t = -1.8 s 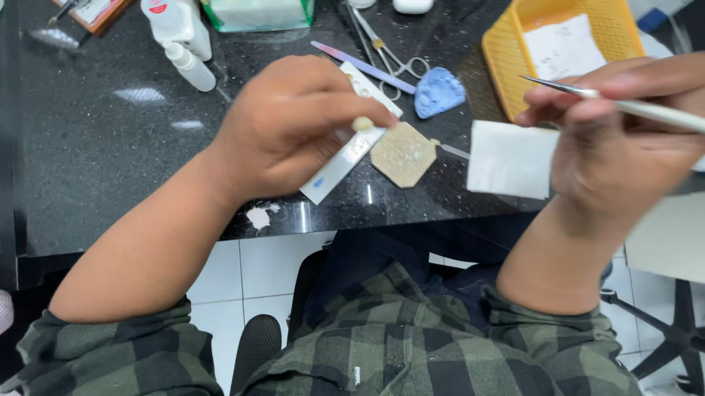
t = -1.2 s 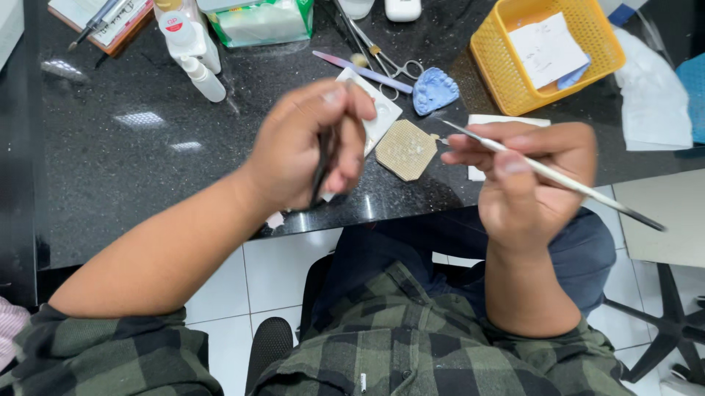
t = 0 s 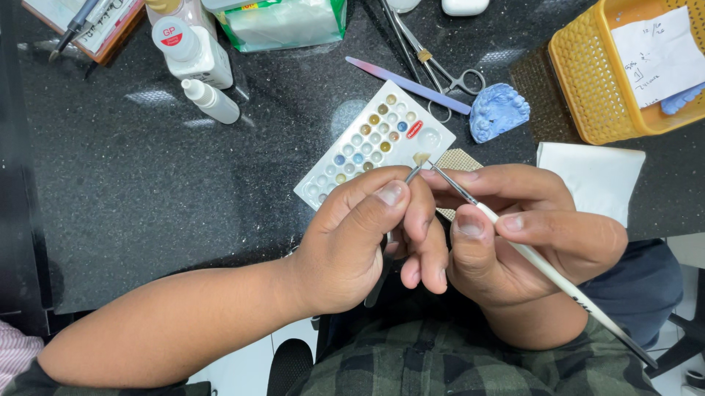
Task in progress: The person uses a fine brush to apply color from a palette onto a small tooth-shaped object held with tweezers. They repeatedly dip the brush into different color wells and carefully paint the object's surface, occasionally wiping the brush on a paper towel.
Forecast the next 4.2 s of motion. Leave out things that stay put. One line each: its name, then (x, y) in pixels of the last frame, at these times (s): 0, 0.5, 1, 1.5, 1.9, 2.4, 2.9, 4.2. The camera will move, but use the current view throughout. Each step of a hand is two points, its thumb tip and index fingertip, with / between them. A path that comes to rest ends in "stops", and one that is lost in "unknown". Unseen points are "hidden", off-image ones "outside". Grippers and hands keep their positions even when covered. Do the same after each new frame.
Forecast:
fine white-handled paintbrush: (542, 265) (605, 209) (536, 121) (518, 116) (513, 112) (572, 110) (608, 209) (497, 166)
curved metal tweezers: (386, 240) (343, 191) (313, 135) (319, 140) (321, 142) (343, 149) (416, 213) (352, 131)
small ivory tooth crown: (422, 158) (348, 86) (301, 21) (319, 28) (324, 28) (353, 46) (418, 121) (304, 24)
left hand: (390, 178)/(406, 239) (331, 126)/(363, 175) (292, 63)/(331, 101) (309, 69)/(348, 104) (314, 73)/(353, 104) (340, 98)/(380, 122) (410, 163)/(444, 179) (320, 75)/(370, 78)
right hand: (465, 225)/(520, 211) (527, 161)/(571, 159) (440, 113)/(459, 112) (429, 113)/(444, 108) (426, 111)/(440, 110) (473, 97)/(506, 84) (522, 159)/(562, 149) (442, 134)/(439, 126)

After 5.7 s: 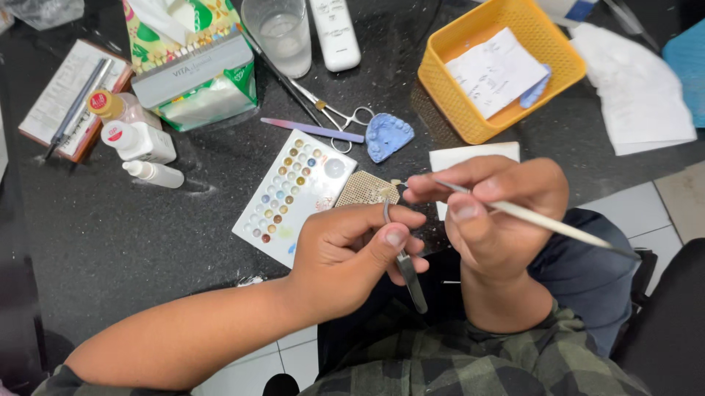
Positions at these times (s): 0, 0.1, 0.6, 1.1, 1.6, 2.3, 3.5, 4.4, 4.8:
fine white-handled paintbrush: (531, 217) (512, 222) (505, 228) (500, 227) (501, 226) (499, 226) (503, 228) stops
curved metal tweezers: (403, 262) (402, 262) (407, 254) (403, 254) (404, 256) (404, 255) (402, 249) stops
left hand: (398, 231)/(419, 224) (394, 231)/(416, 226) (406, 224)/(433, 219) (406, 223)/(424, 219) (407, 224)/(424, 216) (409, 225)/(421, 216) (410, 226)/(421, 212) (414, 229)/(420, 216) (415, 230)/(418, 224)
right hand: (464, 198)/(489, 181) (447, 205)/(472, 186) (431, 208)/(452, 193) (424, 209)/(446, 196) (425, 207)/(446, 192) (422, 210)/(443, 198) stops

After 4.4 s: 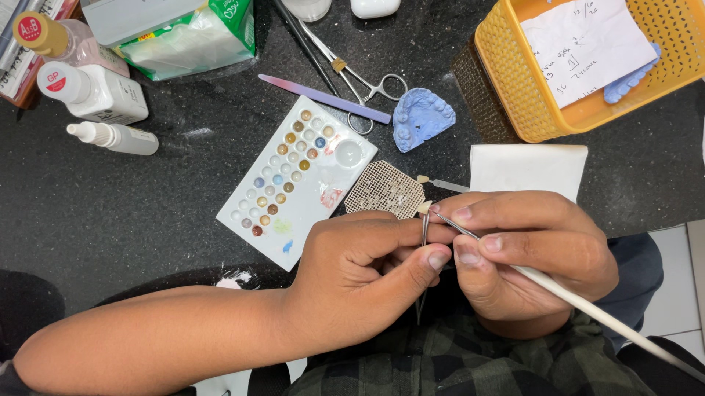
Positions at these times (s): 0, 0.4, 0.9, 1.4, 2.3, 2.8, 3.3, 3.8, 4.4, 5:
fine white-handled paintbrush: (573, 298) (575, 298) (578, 293) (580, 289) (585, 288) (586, 291) (588, 289) (597, 284) (590, 297) (591, 297)
curved metal tweezers: (423, 270) (423, 270) (424, 240) (424, 239) (424, 281) (423, 281) (423, 281) (429, 280) (426, 282) (423, 281)
left hand: (442, 255)/(451, 236) (443, 255)/(446, 245) (437, 252)/(450, 245) (436, 252)/(449, 246) (436, 246)/(453, 237) (436, 249)/(452, 237) (438, 247)/(452, 236) (434, 248)/(459, 242) (437, 248)/(465, 247) (432, 246)/(460, 248)
right hand: (463, 246)/(499, 227) (462, 246)/(495, 231) (468, 244)/(498, 228) (478, 244)/(506, 223) (477, 240)/(509, 222) (472, 241)/(502, 224) (481, 238)/(508, 220) (495, 238)/(524, 224) (481, 245)/(511, 232) (480, 243)/(511, 228)

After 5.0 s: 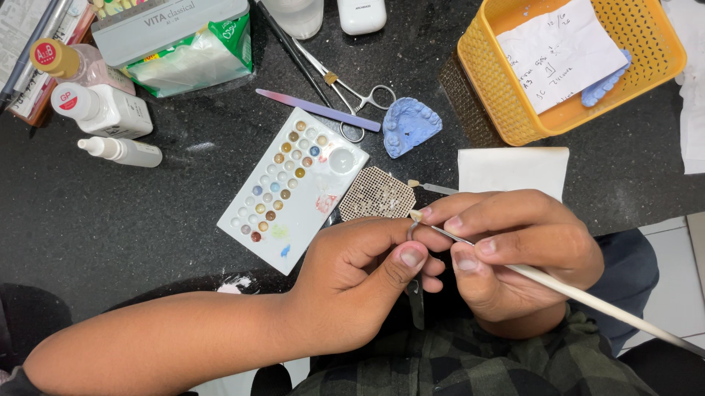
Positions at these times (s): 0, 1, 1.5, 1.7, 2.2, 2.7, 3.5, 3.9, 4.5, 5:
fine white-handled paintbrush: (567, 290) (558, 278) (559, 281) (561, 284) (561, 285) (563, 284) (566, 288) (589, 283) (651, 338) (552, 159)
curved metal tweezers: (414, 280) (414, 287) (414, 286) (413, 284) (412, 284) (412, 282) (412, 281) (407, 274) (268, 188) (159, 155)
small ivory tooth crown: (415, 215) (416, 209) (416, 209) (416, 209) (417, 211) (418, 211) (417, 211) (415, 205) (176, 92) (75, 82)
left hand: (421, 246)/(449, 248) (408, 246)/(442, 256) (409, 244)/(443, 254) (408, 243)/(445, 252) (414, 244)/(445, 253) (415, 245)/(442, 252) (414, 243)/(443, 253) (403, 240)/(435, 250) (225, 159)/(294, 163) (116, 127)/(187, 135)
right hand: (465, 242)/(493, 228) (460, 237)/(485, 221) (464, 240)/(490, 224) (461, 240)/(487, 227) (464, 242)/(492, 229) (464, 241)/(491, 225) (462, 240)/(492, 229) (510, 238)/(546, 215) (562, 277)/(567, 258) (419, 128)/(419, 124)

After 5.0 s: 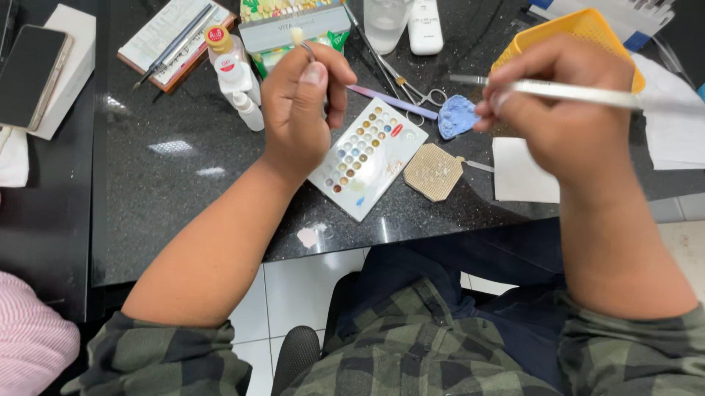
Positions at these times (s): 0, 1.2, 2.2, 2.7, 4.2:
fine white-handled paintbrush: (584, 96) (403, 193) (581, 239) (575, 247) (646, 268)
left hand: (311, 66)/(339, 85) (320, 62)/(355, 84) (316, 80)/(328, 106) (303, 86)/(314, 111) (312, 70)/(338, 98)
right hand: (498, 85)/(498, 83) (364, 182)/(368, 173) (556, 212)/(573, 218) (551, 223)/(565, 225) (616, 244)/(636, 231)

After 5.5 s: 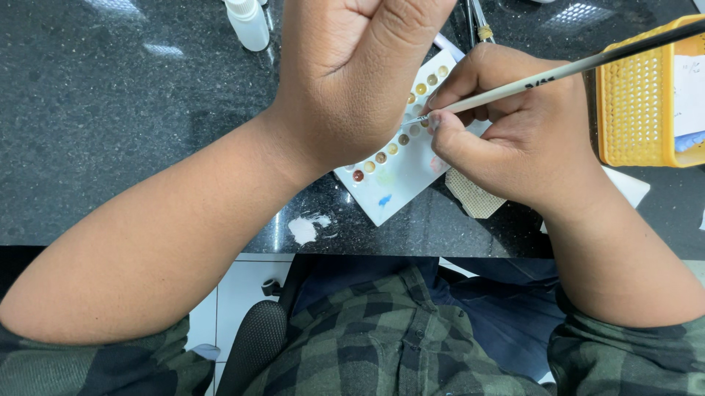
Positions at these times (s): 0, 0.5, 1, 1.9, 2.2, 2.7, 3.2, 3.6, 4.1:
fine white-handled paintbrush: (529, 84) (527, 85) (525, 83) (546, 74) outside outside outside outside outside
curved metal tweezers: hidden hidden hidden hidden hidden (640, 390) outside outside outside
small ivory tooth crown: hidden hidden hidden hidden hidden (667, 376) outside outside outside
left hand: outside/(440, 55) outside/(433, 69) (423, 12)/(471, 37) outside/(472, 20) (499, 14)/(511, 60) outside outside outside outside
right hand: (432, 119)/(443, 108) (432, 121)/(441, 109) (430, 118)/(441, 112) (469, 99)/(475, 101) outside outside outside outside outside

